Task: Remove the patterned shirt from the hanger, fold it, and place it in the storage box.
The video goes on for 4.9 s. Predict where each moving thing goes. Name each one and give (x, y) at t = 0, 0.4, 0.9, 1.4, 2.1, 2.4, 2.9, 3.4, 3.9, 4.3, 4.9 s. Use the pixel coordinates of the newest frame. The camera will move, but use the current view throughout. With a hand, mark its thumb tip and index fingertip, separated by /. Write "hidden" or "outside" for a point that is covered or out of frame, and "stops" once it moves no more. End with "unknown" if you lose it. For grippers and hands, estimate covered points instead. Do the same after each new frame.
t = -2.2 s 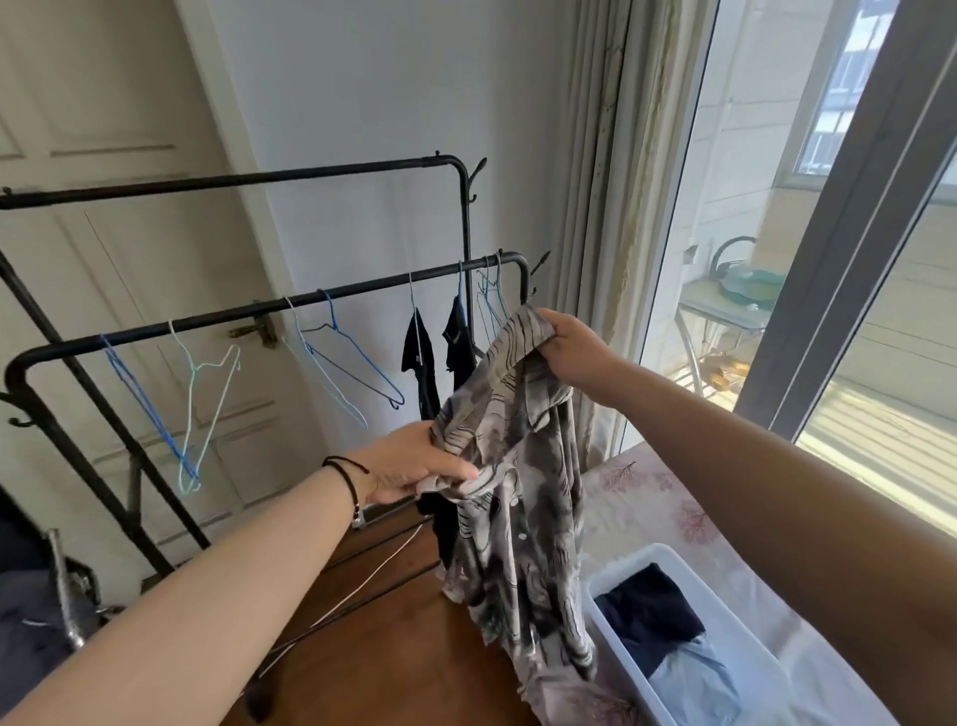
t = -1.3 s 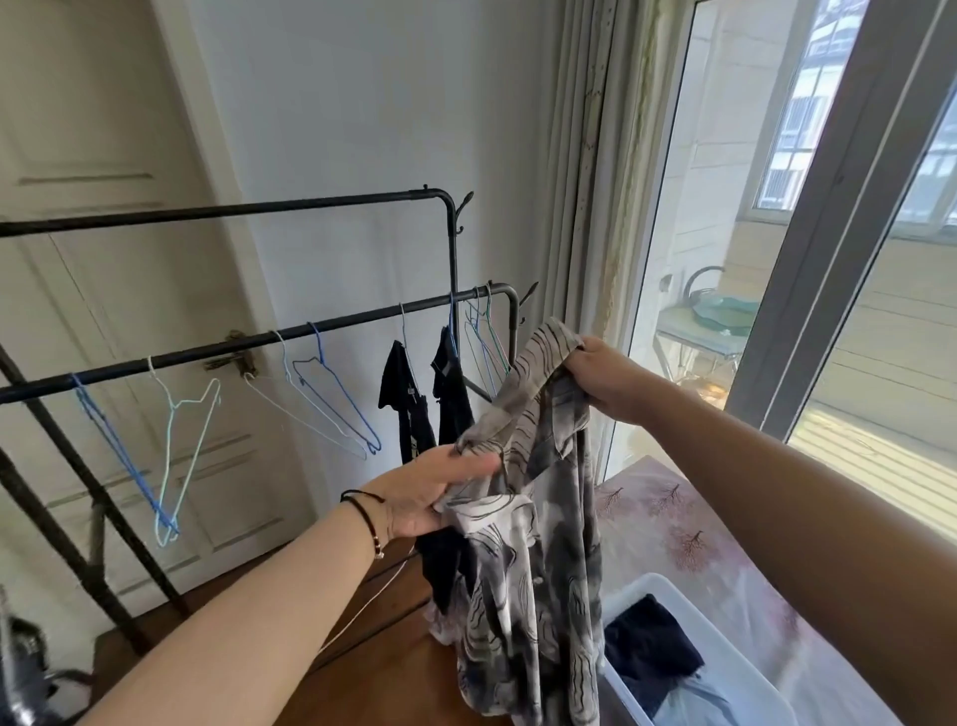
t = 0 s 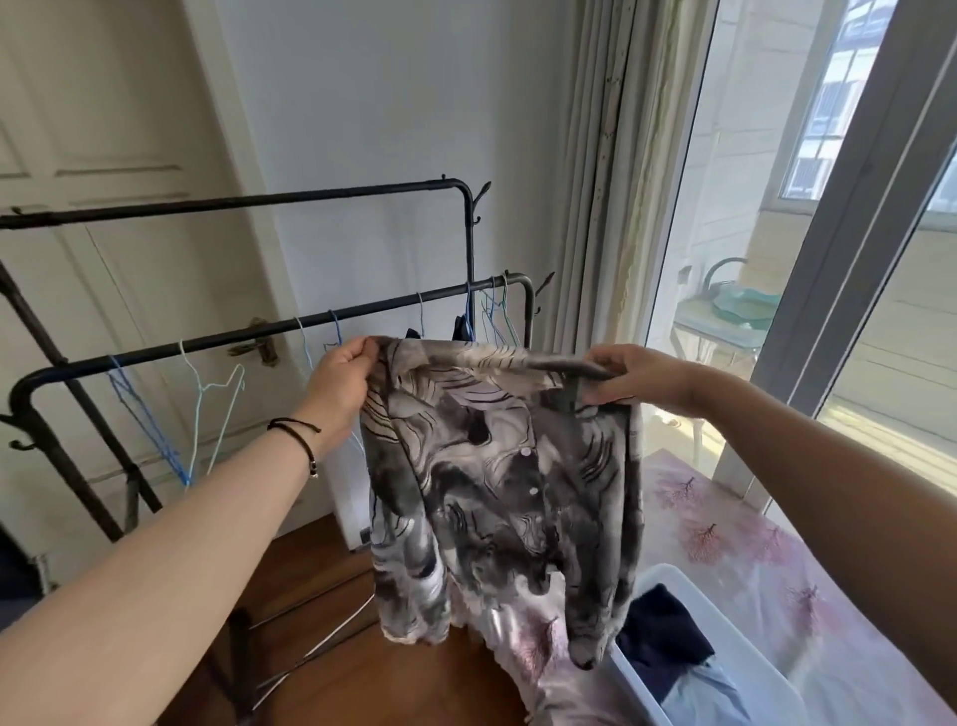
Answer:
grey patterned button shirt: (505, 486) (507, 508) (501, 481) (504, 509) (480, 516) (471, 512) (485, 509) (493, 536) (491, 518) (502, 505) (488, 469)
left hand: (375, 345)/(397, 350) (408, 380)/(410, 380) (375, 337)/(390, 355) (390, 337)/(384, 366) (365, 346)/(370, 372) (387, 403)/(389, 383) (382, 372)/(390, 384) (478, 391)/(491, 386) (495, 414)/(467, 318) (519, 362)/(496, 367) (505, 320)/(478, 311)
right hand: (583, 405)/(581, 390) (589, 366)/(586, 376) (579, 367)/(598, 367) (607, 353)/(603, 368) (575, 379)/(578, 384) (598, 330)/(591, 348) (566, 352)/(573, 374) (478, 361)/(486, 389) (501, 379)/(485, 376) (527, 352)/(514, 340) (546, 446)/(552, 453)

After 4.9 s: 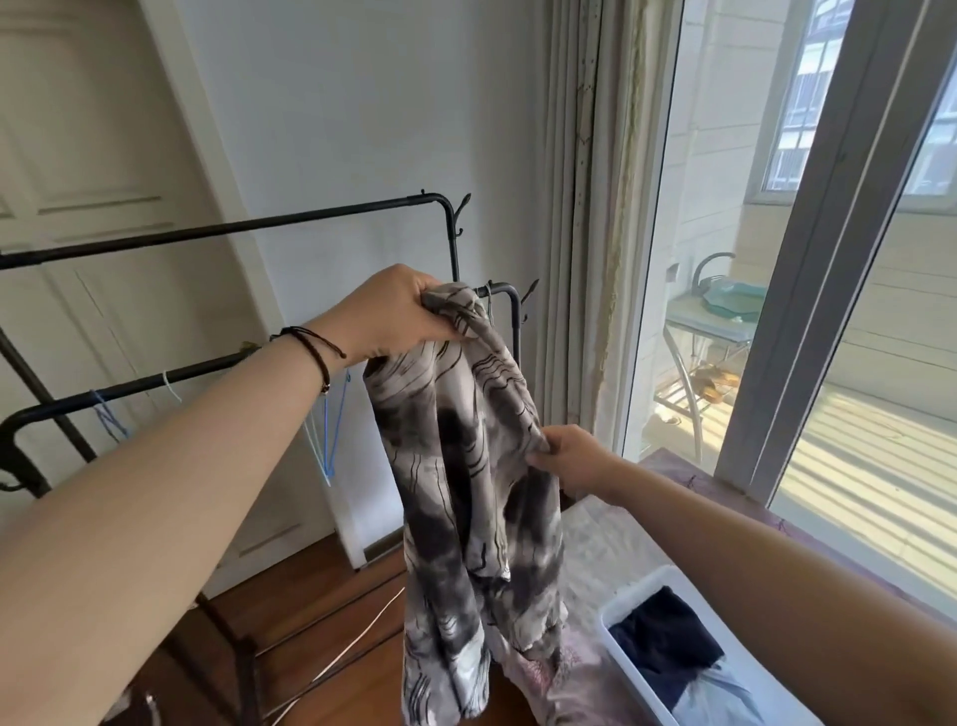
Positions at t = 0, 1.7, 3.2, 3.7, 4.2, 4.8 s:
grey patterned button shirt: (467, 486) (501, 435) (482, 516) (521, 477) (531, 472) (492, 490)
left hand: (472, 337)/(443, 330) (488, 179)/(477, 178) (436, 381)/(408, 390) (461, 369)/(464, 379) (517, 389)/(528, 397) (503, 389)/(500, 385)
right hand: (528, 458)/(533, 465) (572, 523)/(559, 533) (542, 445)/(532, 443) unknown

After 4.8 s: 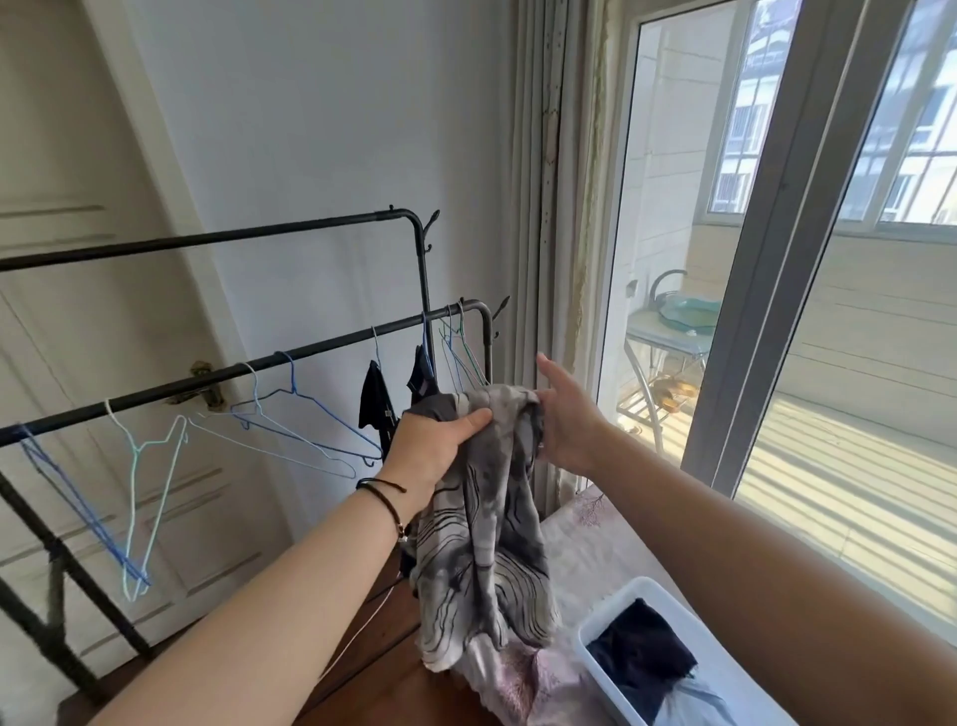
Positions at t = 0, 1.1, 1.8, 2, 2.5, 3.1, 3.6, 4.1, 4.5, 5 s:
grey patterned button shirt: (481, 516) (479, 503) (542, 528) (531, 515) (534, 527) (563, 500) (578, 505) (636, 478) (694, 470) (746, 525)
left hand: (490, 411)/(487, 407) (450, 418)/(445, 402) (500, 374)/(492, 358) (485, 380)/(482, 368) (496, 412)/(522, 432) (533, 426)/(520, 394) (546, 461)/(543, 424) (589, 431)/(574, 412) (649, 424)/(644, 414) (706, 469)/(701, 465)
right hand: (522, 362)/(486, 408) (531, 412)/(525, 398) (564, 449)/(532, 472) (537, 461)/(516, 465) (543, 407)/(517, 412) (575, 400)/(555, 440) (592, 453)/(581, 442) (633, 432)/(625, 431) (706, 420)/(694, 418) (766, 498)/(756, 487)

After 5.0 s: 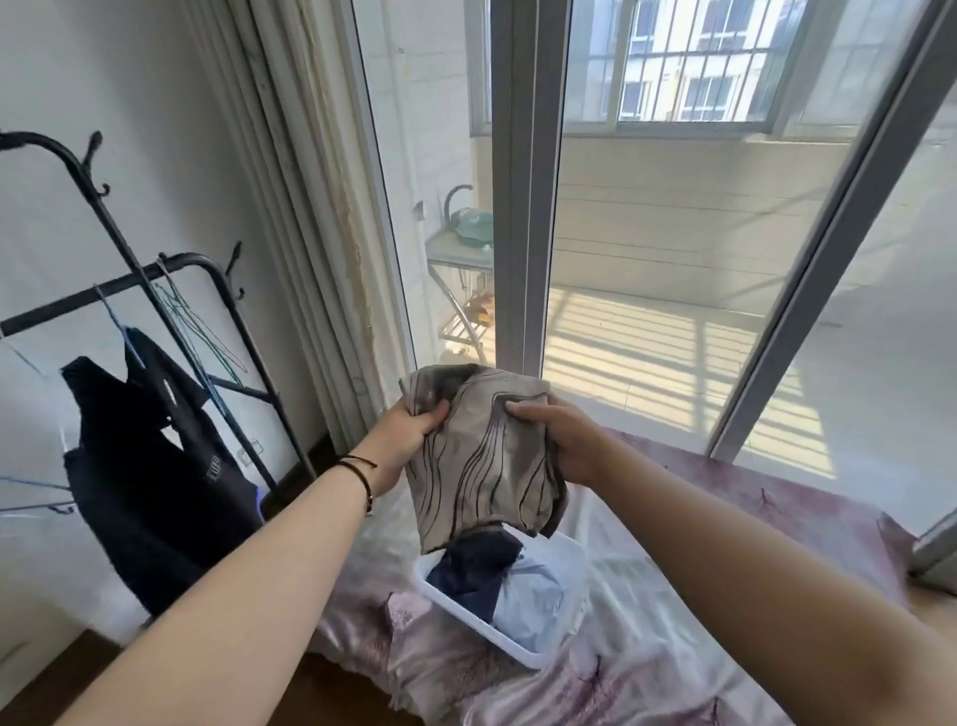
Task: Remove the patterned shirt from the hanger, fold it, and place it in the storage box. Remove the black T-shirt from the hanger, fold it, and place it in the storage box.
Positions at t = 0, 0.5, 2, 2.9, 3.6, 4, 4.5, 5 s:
grey patterned button shirt: (481, 452) (493, 474) (522, 589) (520, 598) (507, 581) (507, 581) hidden hidden
left hand: (452, 402)/(453, 397) (478, 441)/(482, 440) (504, 575)/(514, 576) (515, 606)/(524, 563) (423, 460)/(417, 439) (261, 477)/(245, 448) (29, 578)/(11, 551) outside
right hand: (505, 416)/(505, 403) (525, 460)/(524, 441) (552, 575)/(544, 575) (526, 580)/(526, 578) (427, 458)/(417, 451) (310, 466)/(284, 452) (145, 523)/(90, 510) (29, 467)/outside

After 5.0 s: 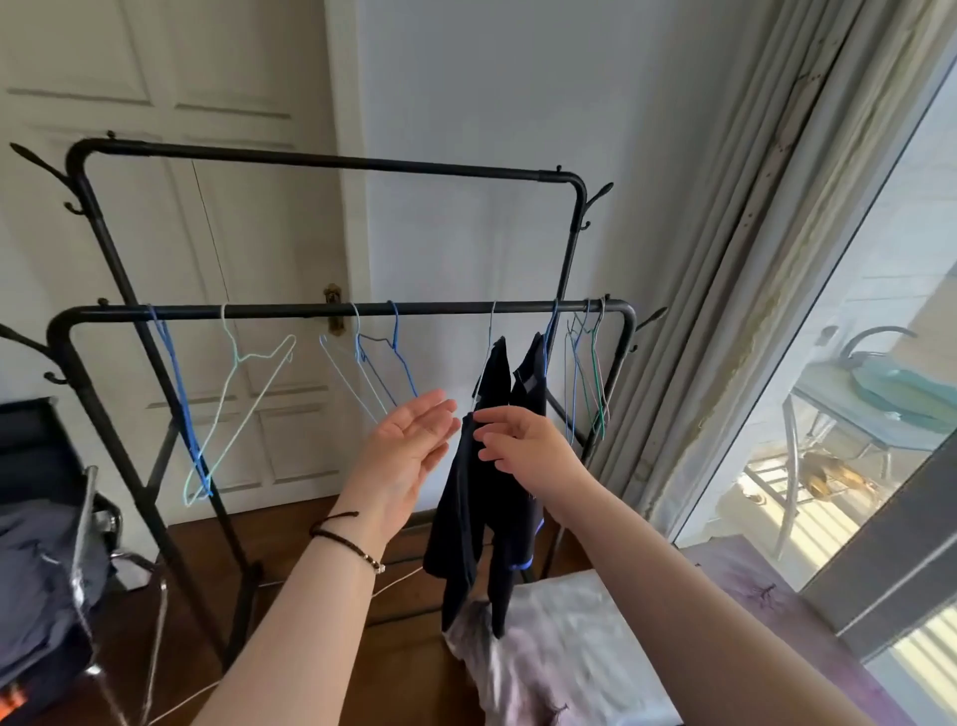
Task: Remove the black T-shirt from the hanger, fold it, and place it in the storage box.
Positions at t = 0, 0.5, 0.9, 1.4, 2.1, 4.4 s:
black T-shirt with cartoon print: (467, 501) (464, 465) (471, 472) (522, 483) (706, 659) (439, 477)
light blue wire hanger: (487, 364) (485, 361) (499, 359) (542, 347) (756, 455) (473, 359)
left hand: (450, 414)/(446, 394) (448, 343)/(447, 332) (445, 346)/(445, 337) (486, 346)/(488, 337) (599, 388)/(606, 408) (422, 348)/(438, 359)
right hand: (489, 437)/(473, 419) (472, 370)/(478, 371) (489, 361)/(483, 368) (532, 346)/(532, 368) (787, 448)/(757, 473) (464, 344)/(465, 341)

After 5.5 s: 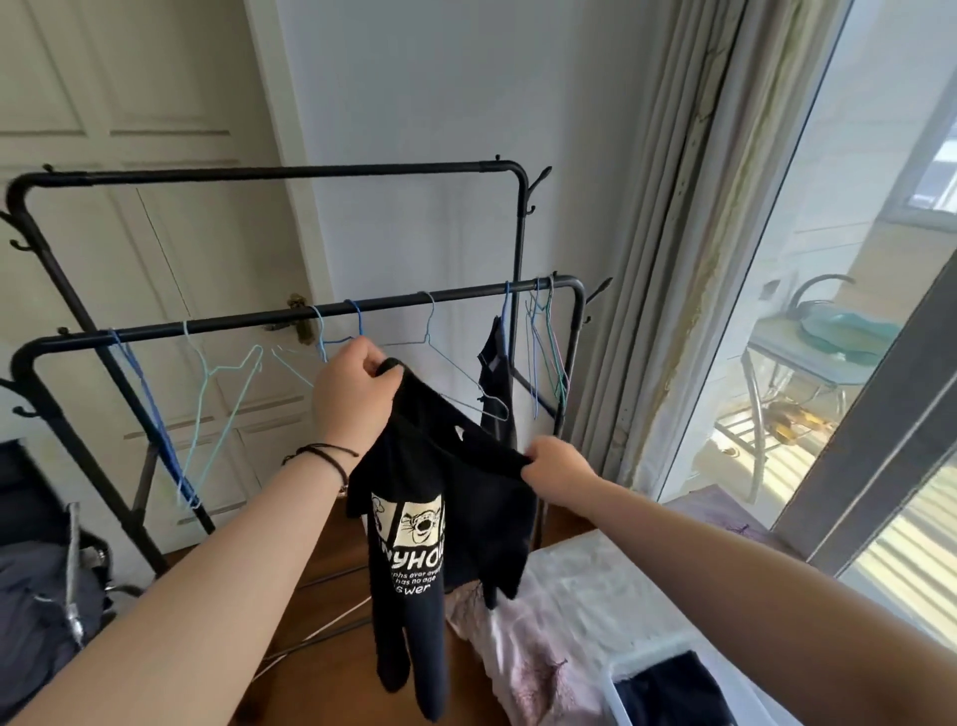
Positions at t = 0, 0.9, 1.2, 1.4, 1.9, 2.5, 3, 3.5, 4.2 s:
black T-shirt with cartoon print: (438, 516) (572, 623) (553, 623) (536, 598) (502, 604) (489, 565) (454, 579) (444, 547) (490, 540)
left hand: (393, 368)/(387, 370) (462, 476)/(444, 441) (440, 423)/(415, 437) (443, 405)/(438, 421) (523, 429)/(535, 419) (510, 449)/(499, 345) (497, 378)/(482, 376) (471, 387)/(464, 382) (466, 382)/(447, 378)
right hand: (532, 471)/(531, 475) (713, 477)/(692, 450) (683, 421)/(683, 445) (646, 408)/(654, 437) (503, 378)/(508, 424) (507, 411)/(487, 411) (512, 472)/(522, 438) (492, 520)/(508, 508) (631, 391)/(610, 392)

